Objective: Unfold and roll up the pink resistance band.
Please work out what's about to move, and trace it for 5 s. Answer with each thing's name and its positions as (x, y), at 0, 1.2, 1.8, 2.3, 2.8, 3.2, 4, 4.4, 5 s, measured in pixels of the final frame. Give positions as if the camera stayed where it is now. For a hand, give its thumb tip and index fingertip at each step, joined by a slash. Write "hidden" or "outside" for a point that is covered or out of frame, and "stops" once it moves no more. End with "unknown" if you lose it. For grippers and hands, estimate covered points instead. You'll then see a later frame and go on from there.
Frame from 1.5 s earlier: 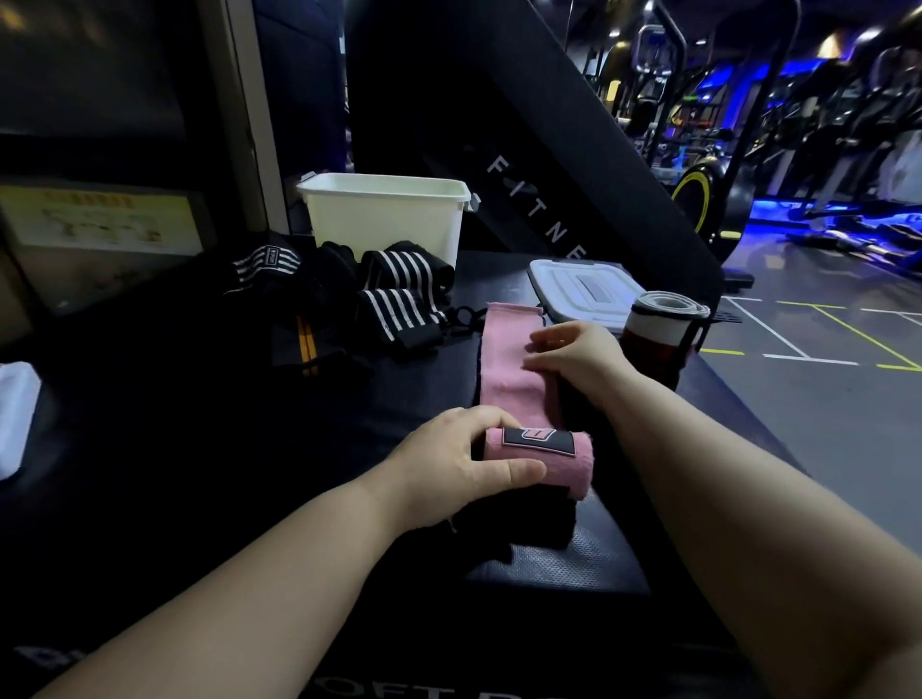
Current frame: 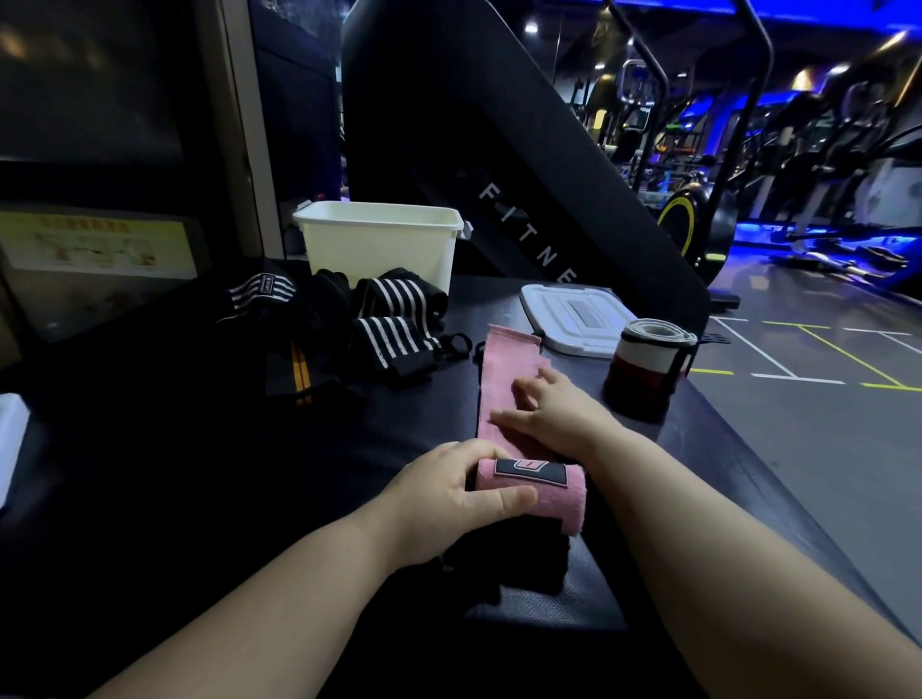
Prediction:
left hand: (537, 495)/(521, 478) (542, 514)/(527, 478) (545, 518)/(530, 479) (547, 481)/(518, 484) (544, 454)/(527, 465) (542, 448)/(502, 450) (522, 437)/(519, 444) (513, 429)/(512, 428) (505, 425)/(511, 410)
right hand: (491, 411)/(516, 384) (537, 397)/(565, 408) (515, 397)/(540, 390) (520, 389)/(529, 398) (559, 534)/(537, 449) (556, 523)/(544, 449) (553, 482)/(545, 445) (555, 467)/(544, 447) (545, 469)/(536, 429)

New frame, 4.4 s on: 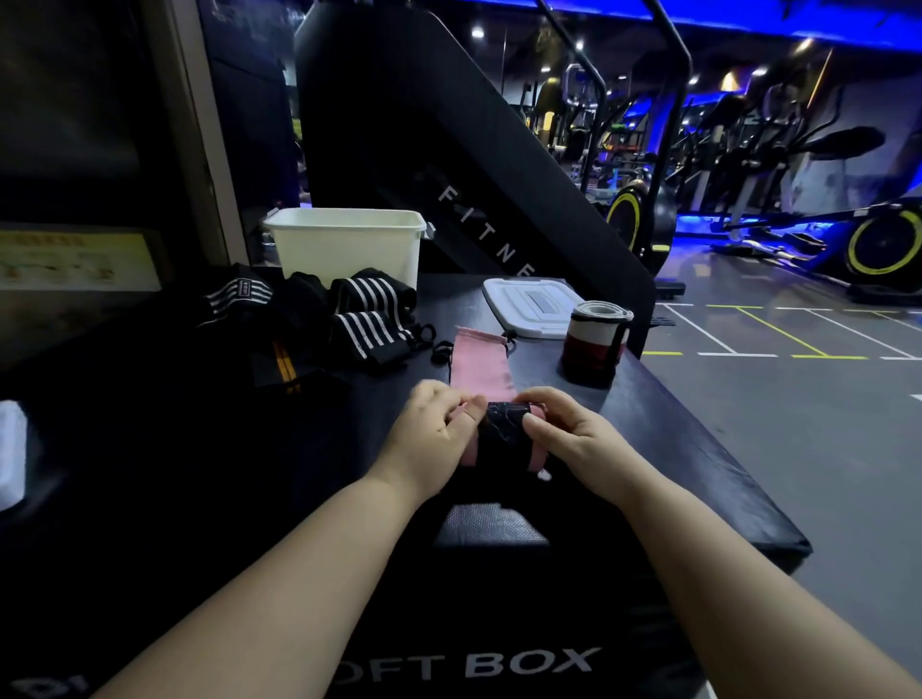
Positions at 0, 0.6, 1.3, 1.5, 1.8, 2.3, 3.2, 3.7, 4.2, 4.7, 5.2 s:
pink resistance band: (494, 414) (491, 410) (490, 401) (492, 399) (489, 399) (497, 403) (498, 411) (501, 413) (502, 411) (506, 412) (510, 424)
left hand: (481, 395)/(481, 397) (474, 393)/(479, 382) (475, 382)/(483, 389) (482, 379)/(482, 392) (493, 434)/(484, 371) (488, 400)/(482, 406) (477, 396)/(476, 417) (484, 392)/(483, 401) (492, 400)/(482, 407) (496, 395)/(485, 371) (498, 401)/(493, 389)
right hand: (517, 423)/(507, 408) (509, 425)/(501, 395) (497, 423)/(497, 389) (503, 418)/(506, 394) (509, 401)/(506, 393) (499, 423)/(506, 398) (500, 414)/(518, 409) (501, 415)/(515, 401) (499, 418)/(516, 404) (503, 406)/(521, 416) (511, 393)/(524, 412)

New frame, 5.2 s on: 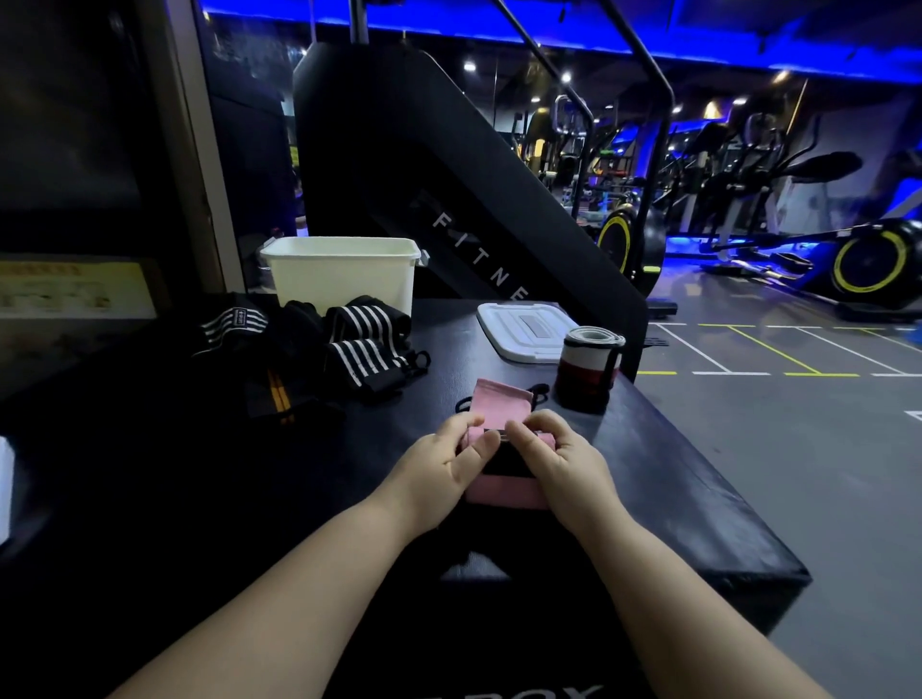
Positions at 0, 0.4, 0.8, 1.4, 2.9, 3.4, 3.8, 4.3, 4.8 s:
pink resistance band: (506, 454) (506, 454) (512, 452) (511, 452) (503, 448) (505, 443) (514, 437) (504, 433) (497, 452)
left hand: (493, 431)/(488, 418) (492, 410)/(490, 445) (493, 424)/(490, 412) (507, 428)/(470, 455) (485, 408)/(482, 405) (498, 413)/(467, 408) (482, 419)/(460, 415) (483, 415)/(481, 385) (470, 389)/(493, 395)
right hand: (506, 423)/(519, 441) (515, 429)/(517, 438) (519, 422)/(527, 443) (508, 447)/(513, 421) (501, 440)/(514, 424) (505, 436)/(530, 435) (514, 438)/(529, 404) (488, 485)/(511, 410) (488, 481)/(496, 407)

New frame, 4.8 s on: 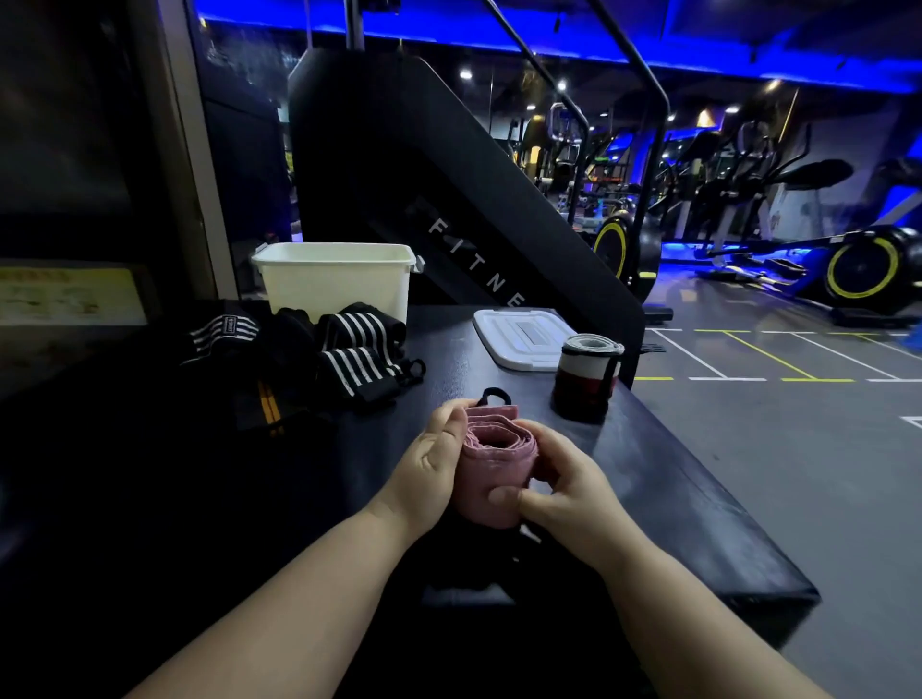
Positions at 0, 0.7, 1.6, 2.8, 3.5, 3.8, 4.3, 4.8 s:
pink resistance band: (494, 467) (492, 466) (499, 470) (499, 471) (484, 455) (480, 450) stops
left hand: (466, 401)/(490, 407) (475, 407)/(488, 426) (510, 504)/(499, 429) (512, 499)/(500, 434) (497, 478)/(481, 417) (494, 463)/(465, 410) (492, 452)/(458, 406) (491, 447)/(458, 404)
right hand: (485, 498)/(493, 420) (489, 496)/(501, 414) (542, 414)/(514, 425) (544, 444)/(552, 438) (515, 445)/(521, 448) (509, 447)/(513, 447) (515, 444)/(510, 441) (508, 448)/(507, 440)

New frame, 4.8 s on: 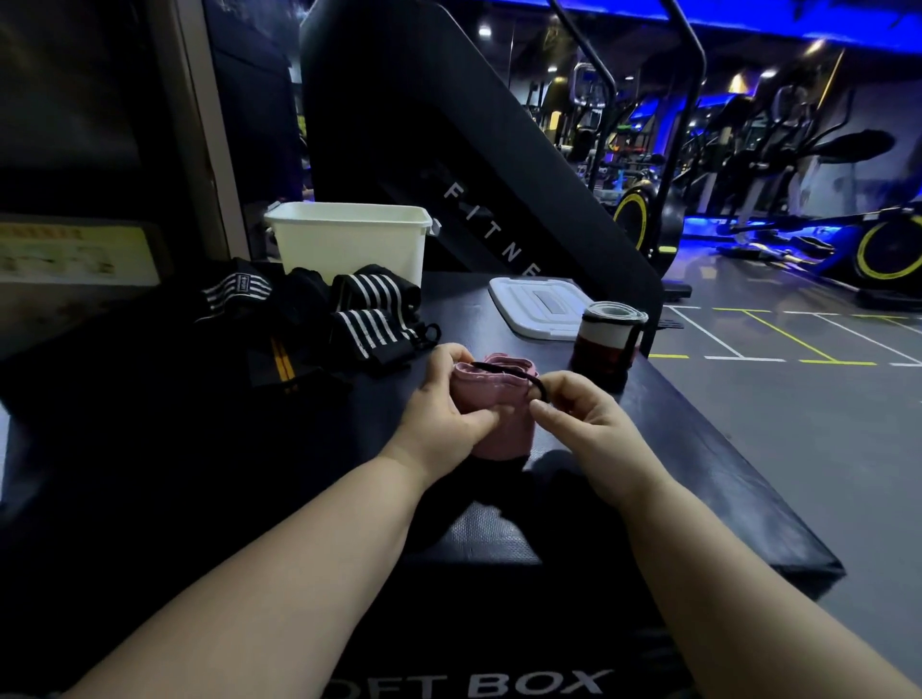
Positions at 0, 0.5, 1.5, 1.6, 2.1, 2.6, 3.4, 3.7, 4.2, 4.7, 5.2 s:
pink resistance band: (496, 408) (505, 411) (513, 408) (513, 408) (515, 409) (512, 406) (513, 403) (509, 403) (515, 406) stops
left hand: (508, 410)/(476, 364) (514, 415)/(489, 373) (501, 396)/(502, 376) (509, 401)/(507, 376) (505, 394)/(506, 376) (508, 394)/(497, 387) (494, 412)/(500, 384) (505, 407)/(495, 386) (490, 397)/(500, 375) (497, 398)/(496, 385) (500, 398)/(497, 387)
right hand: (527, 410)/(526, 402) (530, 401)/(539, 404) (524, 416)/(540, 393) (523, 419)/(538, 397) (523, 410)/(524, 385) (516, 418)/(520, 392) (523, 411)/(531, 406) (527, 413)/(534, 412) (514, 414)/(537, 402) (516, 409)/(537, 384) (522, 412)/(544, 387)

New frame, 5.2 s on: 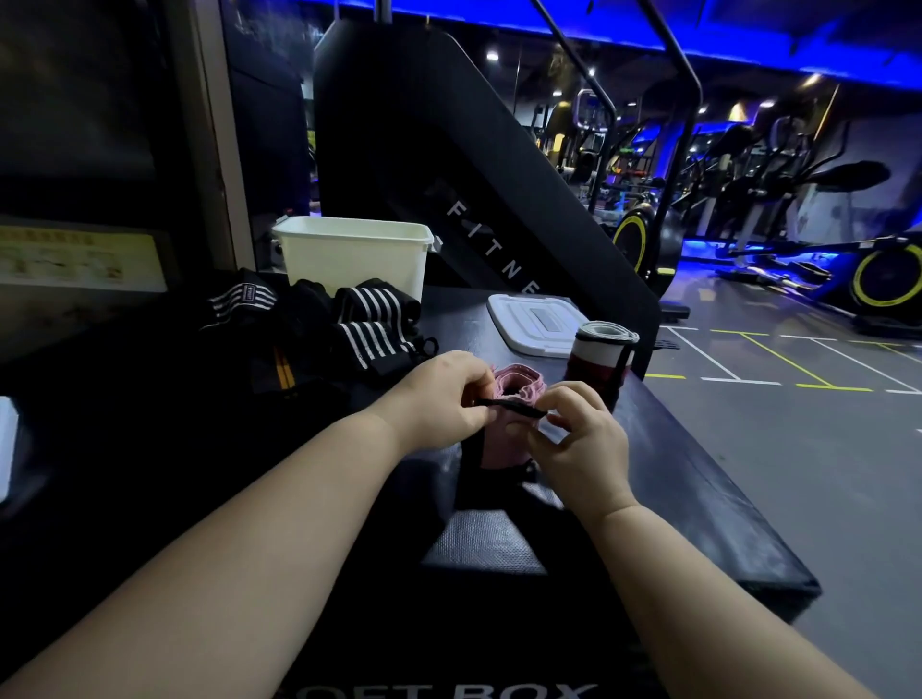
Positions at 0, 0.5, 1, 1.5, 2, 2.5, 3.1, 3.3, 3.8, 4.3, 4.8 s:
pink resistance band: (511, 418) (509, 416) (511, 406) (499, 417) (500, 430) (491, 424) (492, 429) (487, 430) (485, 432) (482, 413) (500, 389)
left hand: (492, 411)/(489, 400) (482, 416)/(491, 400) (496, 416)/(484, 375) (508, 425)/(493, 368) (505, 421)/(489, 399) (494, 413)/(484, 382) (496, 446)/(487, 382) (492, 440)/(485, 383) (485, 441)/(482, 389) (494, 425)/(470, 360) (499, 427)/(484, 368)
right hand: (513, 425)/(534, 401) (517, 426)/(537, 426) (511, 425)/(540, 368) (504, 439)/(519, 389) (510, 436)/(510, 401) (519, 429)/(518, 392) (524, 423)/(521, 411) (524, 440)/(515, 411) (529, 426)/(520, 418) (488, 448)/(507, 390) (518, 424)/(543, 374)

